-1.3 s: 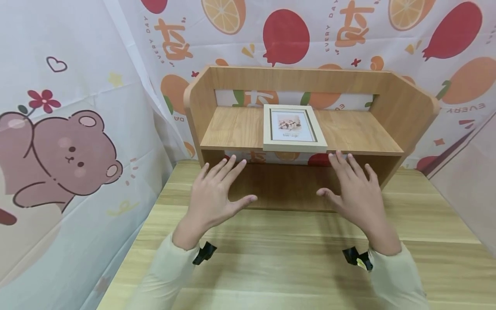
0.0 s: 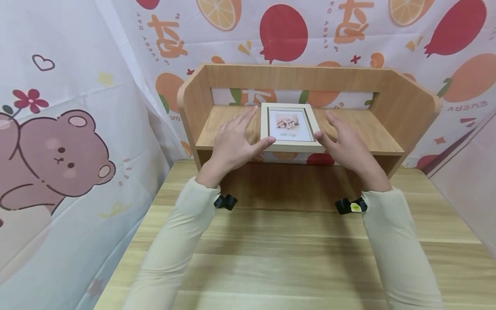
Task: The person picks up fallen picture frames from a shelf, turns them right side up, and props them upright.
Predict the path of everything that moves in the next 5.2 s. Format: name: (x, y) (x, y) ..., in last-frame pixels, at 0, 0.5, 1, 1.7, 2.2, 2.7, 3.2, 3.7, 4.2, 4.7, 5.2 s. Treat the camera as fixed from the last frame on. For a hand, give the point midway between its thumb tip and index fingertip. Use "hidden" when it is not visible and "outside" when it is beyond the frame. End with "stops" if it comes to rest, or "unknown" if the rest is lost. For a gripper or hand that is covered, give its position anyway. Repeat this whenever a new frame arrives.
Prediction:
cream picture frame with floral print: (289, 126) (289, 126) (290, 126) (289, 125) (290, 126) (290, 126) (289, 123) (289, 118) (290, 112) (292, 106) (292, 101)

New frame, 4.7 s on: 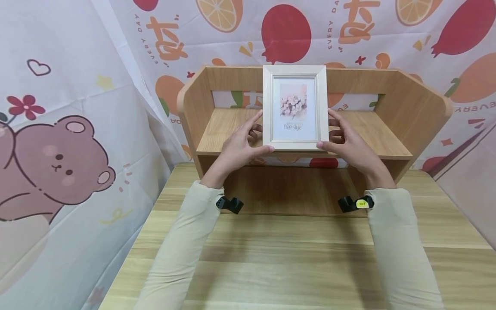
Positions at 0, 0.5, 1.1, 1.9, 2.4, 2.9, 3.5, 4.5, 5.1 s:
cream picture frame with floral print: (295, 109) (296, 104) (298, 101) (298, 99) (298, 97) (299, 97) (300, 97) stops
right hand: (308, 125) (309, 122) (312, 120) (311, 114) (309, 111) stops

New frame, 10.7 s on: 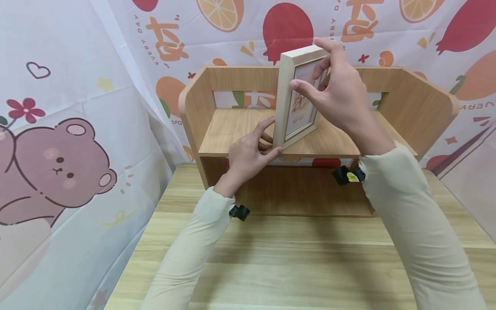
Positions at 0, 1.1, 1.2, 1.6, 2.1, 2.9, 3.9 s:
right hand: (291, 61) (277, 62) (277, 62) (275, 63) (277, 62) (279, 62) (284, 62)

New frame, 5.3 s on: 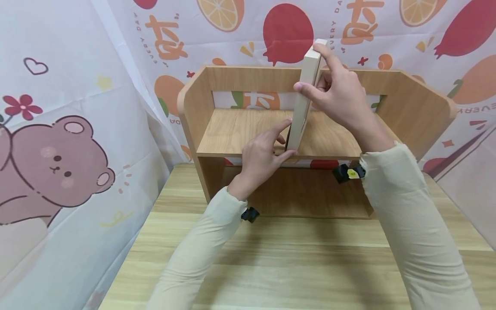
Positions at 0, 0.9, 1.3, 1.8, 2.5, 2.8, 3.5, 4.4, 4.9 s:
cream picture frame with floral print: (305, 96) (306, 96) (308, 97) (309, 97) (314, 96) stops
left hand: (282, 136) (286, 136) (286, 137) (287, 137) (292, 136) (294, 136) (294, 136) (292, 134) (288, 133)
right hand: (291, 65) (293, 65) (296, 65) (297, 65) (302, 66) (304, 66) stops

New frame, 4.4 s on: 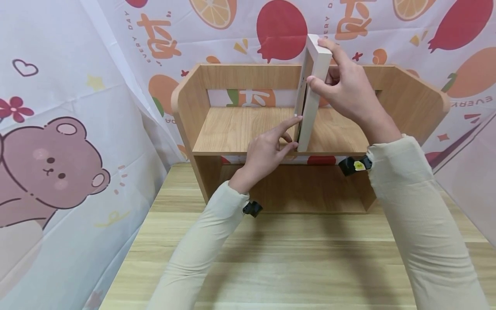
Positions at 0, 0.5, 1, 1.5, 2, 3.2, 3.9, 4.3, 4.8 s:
cream picture frame with floral print: (310, 93) (309, 93) (307, 93) (305, 93) (300, 92) (293, 94) stops
left hand: (287, 131) (283, 131) (276, 129) (267, 127) (258, 125) (251, 127) stops
right hand: (300, 60) (299, 59) (296, 59) (291, 59) (282, 60) (269, 63) (266, 64) stops

